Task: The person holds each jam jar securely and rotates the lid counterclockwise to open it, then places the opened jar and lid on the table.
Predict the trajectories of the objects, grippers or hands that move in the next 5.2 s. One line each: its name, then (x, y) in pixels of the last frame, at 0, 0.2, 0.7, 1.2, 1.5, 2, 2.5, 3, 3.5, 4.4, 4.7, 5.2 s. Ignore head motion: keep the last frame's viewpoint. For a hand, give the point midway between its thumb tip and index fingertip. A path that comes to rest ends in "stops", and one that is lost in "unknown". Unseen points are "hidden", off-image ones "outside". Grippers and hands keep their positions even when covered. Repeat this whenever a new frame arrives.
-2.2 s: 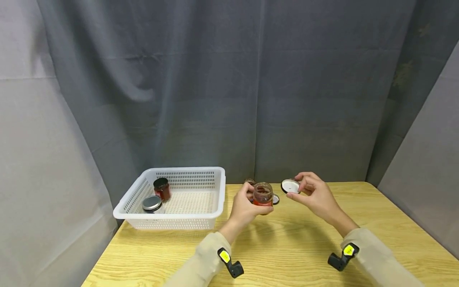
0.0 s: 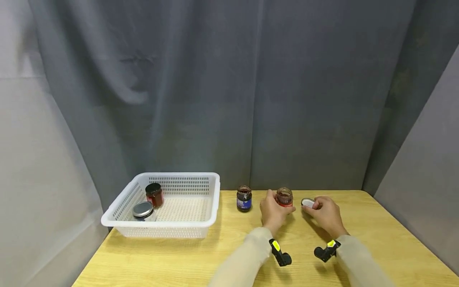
left hand: (292, 201) (290, 202) (291, 202) (297, 202) (297, 200) (296, 198) (295, 198) (292, 196) (293, 194) (275, 187) (239, 179) (209, 177)
right hand: (313, 207) (312, 207) (310, 208) (315, 208) (315, 207) (315, 206) (314, 204) (314, 201) (314, 195) (302, 179) (293, 176) (277, 178)

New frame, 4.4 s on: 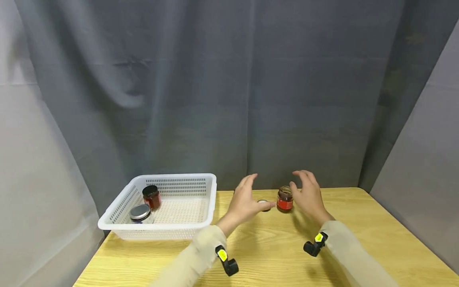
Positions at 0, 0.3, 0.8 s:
left hand: (270, 186) (235, 179) (206, 177)
right hand: (297, 177) (289, 175) (272, 177)

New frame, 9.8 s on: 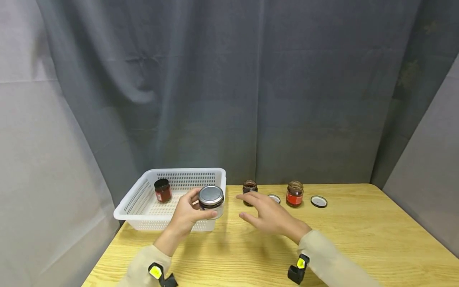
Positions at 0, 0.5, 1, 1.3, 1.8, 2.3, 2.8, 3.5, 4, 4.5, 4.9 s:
wide jam jar with silver lid: (212, 202) (223, 208) (236, 211) (238, 212) stops
left hand: (220, 200) (232, 206) (246, 211) (250, 212) (253, 212) (255, 214) (253, 213) (254, 216) (253, 216) (250, 214) (250, 214)
right hand: (244, 203) (253, 196) (245, 199) (239, 201) (241, 204) (244, 204) (243, 207) (242, 212) (242, 212) (238, 205) (242, 209)

